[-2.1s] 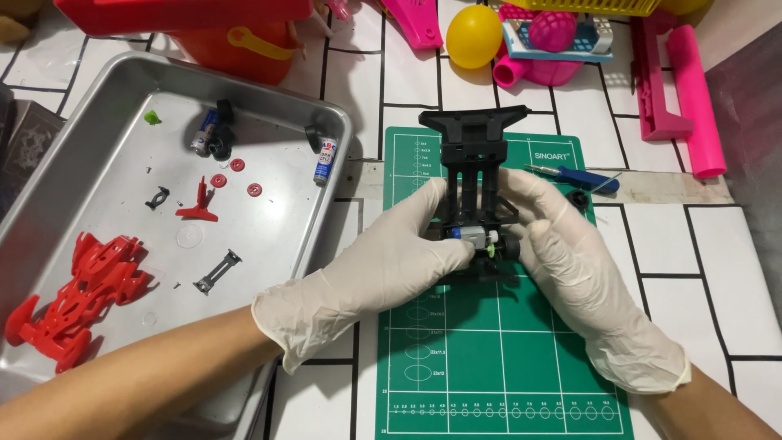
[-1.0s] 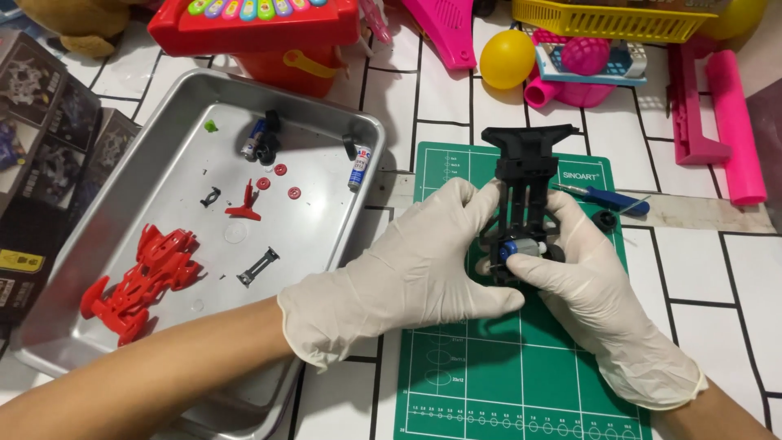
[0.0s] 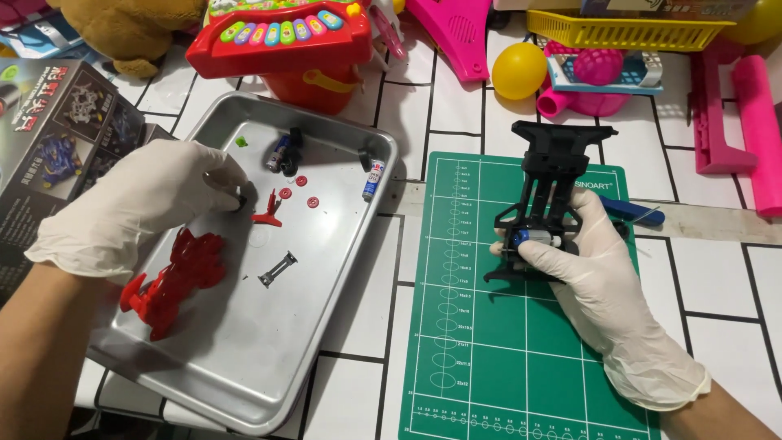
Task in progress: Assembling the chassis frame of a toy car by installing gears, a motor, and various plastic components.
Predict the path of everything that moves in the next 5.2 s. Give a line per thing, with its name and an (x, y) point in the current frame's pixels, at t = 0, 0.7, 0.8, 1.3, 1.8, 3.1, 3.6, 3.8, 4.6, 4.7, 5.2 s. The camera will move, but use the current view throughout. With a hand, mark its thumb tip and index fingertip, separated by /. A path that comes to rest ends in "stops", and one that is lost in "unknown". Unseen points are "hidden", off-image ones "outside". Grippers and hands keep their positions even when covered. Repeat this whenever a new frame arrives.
small black wheel: (290, 165) (290, 165) (290, 165) (290, 165) (290, 165) (467, 234) (484, 256) (485, 253) (483, 252) (483, 252) (484, 258)
left hand: (230, 204)/(240, 191) (233, 189)/(233, 188) (233, 189)/(233, 188) (233, 185)/(242, 190) (232, 187)/(242, 191) (467, 249)/(483, 224) (487, 271)/(493, 239) (490, 271)/(492, 238) (485, 271)/(487, 238) (486, 272)/(487, 239) (485, 273)/(491, 244)
right hand: (522, 243)/(537, 185) (522, 240)/(537, 190) (524, 238)/(537, 189) (531, 234)/(537, 188) (528, 235)/(537, 184) (538, 232)/(546, 192) (530, 242)/(546, 192) (529, 245)/(547, 190) (521, 248)/(549, 189) (522, 250)/(549, 194) (524, 256)/(549, 207)

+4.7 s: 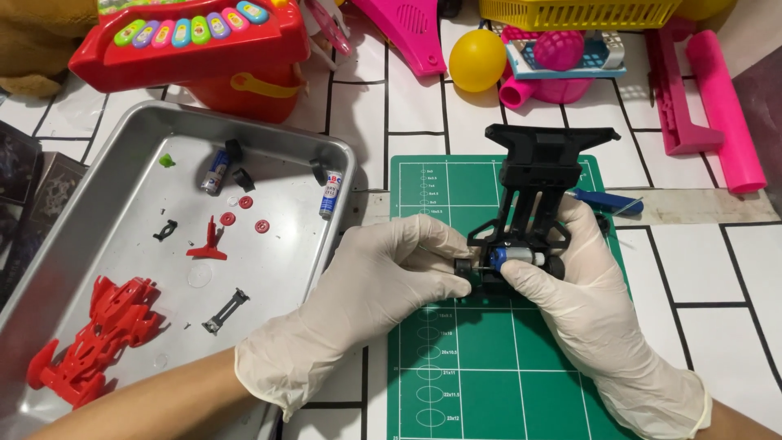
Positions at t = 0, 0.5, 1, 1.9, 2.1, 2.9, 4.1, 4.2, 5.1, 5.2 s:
black toy car chassis with motor: (533, 210) (536, 215) (539, 221) (537, 228) (536, 229) (552, 219) (538, 229) (534, 230) (528, 233) (526, 234)
small black wheel: (463, 269) (465, 275) (470, 288) (472, 292) (474, 290) (482, 279) (478, 287) (476, 287) (474, 293) (473, 293)
left hand: (470, 294)/(467, 256) (469, 295)/(472, 261) (476, 311)/(481, 270) (476, 316)/(483, 276) (477, 320)/(477, 281) (476, 296)/(472, 281) (475, 307)/(470, 289) (474, 309)/(468, 288) (473, 313)/(469, 287) (474, 317)/(469, 288)
right hand: (506, 263)/(528, 197) (510, 270)/(529, 211) (517, 276)/(528, 225) (515, 280)/(525, 227) (513, 281)/(527, 225) (524, 274)/(541, 213) (515, 281)/(528, 222) (512, 280)/(524, 223) (508, 284)/(516, 228) (507, 284)/(515, 228)

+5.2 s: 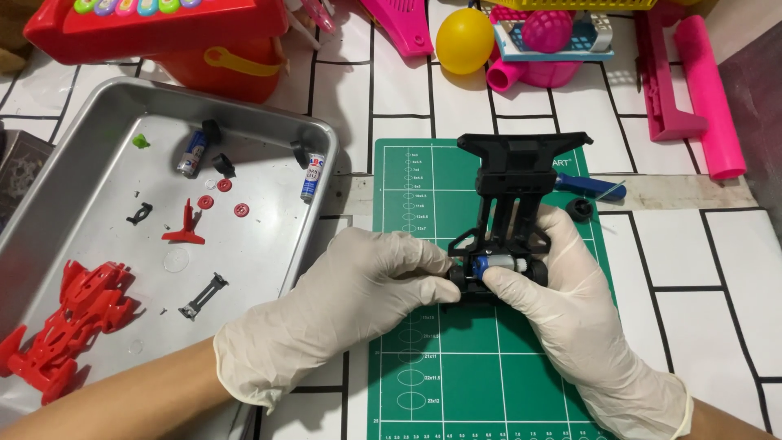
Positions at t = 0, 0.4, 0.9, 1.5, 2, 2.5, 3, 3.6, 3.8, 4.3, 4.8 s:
black toy car chassis with motor: (510, 218) (509, 219) (516, 214) (529, 207) (524, 207) (525, 206) (526, 205) (521, 209) (523, 208) (522, 216) (521, 219)
small black wheel: (456, 277) (457, 280) (455, 266) (474, 273) (472, 272) (472, 271) (473, 268) (470, 267) (471, 266) (469, 274) hidden
black rubber tire: (211, 130) (211, 130) (211, 130) (211, 130) (211, 130) (215, 141) (265, 158) (449, 263) (449, 266) (449, 274) (456, 276)
left hand: (456, 301)/(452, 272) (456, 305)/(453, 279) (455, 291)/(456, 268) (450, 296)/(432, 267) (209, 157)/(225, 128) (205, 155)/(228, 139) (280, 193)/(266, 179) (450, 287)/(454, 253) (453, 290)/(453, 251) (457, 305)/(452, 264) (456, 313)/(459, 264)
right hand: (489, 267)/(498, 211) (488, 271)/(498, 213) (479, 291)/(511, 203) (487, 285)/(520, 198) (481, 280)/(510, 197) (482, 281)/(511, 197) (484, 277)/(509, 196) (478, 272)/(506, 190) (478, 272)/(510, 188) (479, 279)/(505, 203) (478, 283)/(506, 202)

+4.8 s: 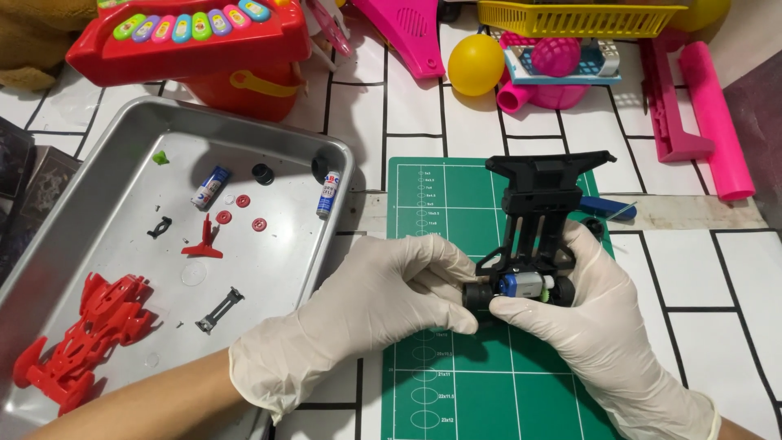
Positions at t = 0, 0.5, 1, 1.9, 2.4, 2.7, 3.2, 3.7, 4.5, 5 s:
black rubber tire: (474, 296) (474, 294) (475, 298) (483, 298) (486, 301) (489, 301) (484, 298) (486, 305) (490, 312) (497, 323)

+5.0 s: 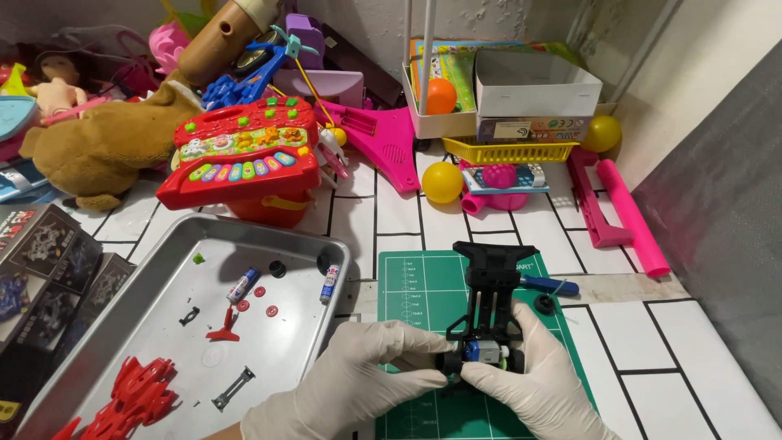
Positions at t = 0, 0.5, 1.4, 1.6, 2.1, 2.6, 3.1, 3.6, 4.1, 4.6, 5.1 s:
left hand: (443, 387)/(447, 345) (441, 380)/(449, 342) (443, 391)/(441, 357) (448, 397)/(441, 364) (446, 385)/(450, 346) (442, 376)/(443, 353) (441, 380)/(444, 353) (441, 376)/(440, 338) (436, 373)/(437, 343) (439, 383)/(446, 359) (437, 386)/(446, 369)
right hand: (464, 360)/(486, 297) (462, 360)/(482, 296) (458, 370)/(478, 308) (456, 373)/(478, 311) (464, 362)/(490, 304) (460, 358)/(484, 299) (463, 359)/(492, 299) (466, 350)/(473, 303) (467, 354)/(476, 306) (461, 365)/(478, 310) (456, 374)/(476, 316)

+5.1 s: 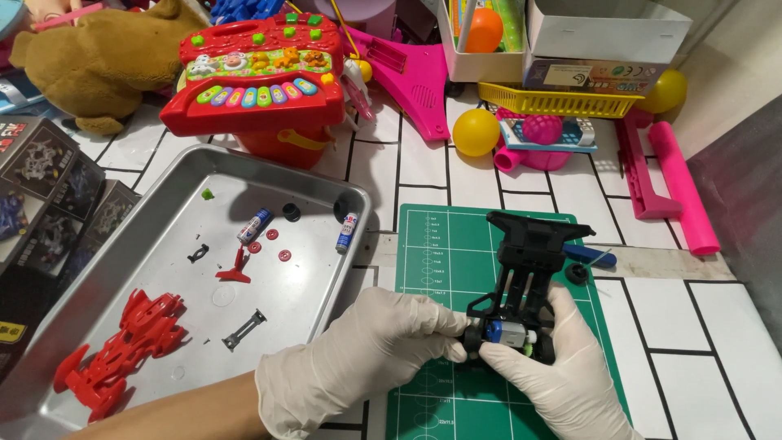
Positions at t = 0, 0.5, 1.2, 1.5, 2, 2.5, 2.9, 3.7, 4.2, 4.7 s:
black toy car chassis with motor: (522, 290) (519, 292) (519, 293) (523, 283) (513, 273) (497, 260) (495, 262) (475, 300) (476, 312) (468, 305)
black rubber tire: (472, 339) (471, 339) (471, 340) (478, 330) (460, 309) (453, 300) (452, 304) (438, 344) (436, 357) (429, 348)
left hand: (460, 351)/(472, 335) (460, 357)/(466, 335) (462, 353)/(467, 341) (473, 354)/(475, 320) (467, 322)/(467, 304) (463, 321)/(462, 266) (466, 323)/(462, 274) (451, 309)/(459, 283) (448, 319)/(458, 302) (439, 311)/(453, 292)
right hand: (481, 341)/(506, 283) (480, 342)/(501, 288) (477, 342)/(500, 292) (487, 332)/(506, 276) (497, 333)/(499, 257) (509, 315)/(518, 252) (509, 314)/(514, 256) (505, 310)/(500, 276) (603, 255)/(640, 199) (579, 262)/(606, 201)

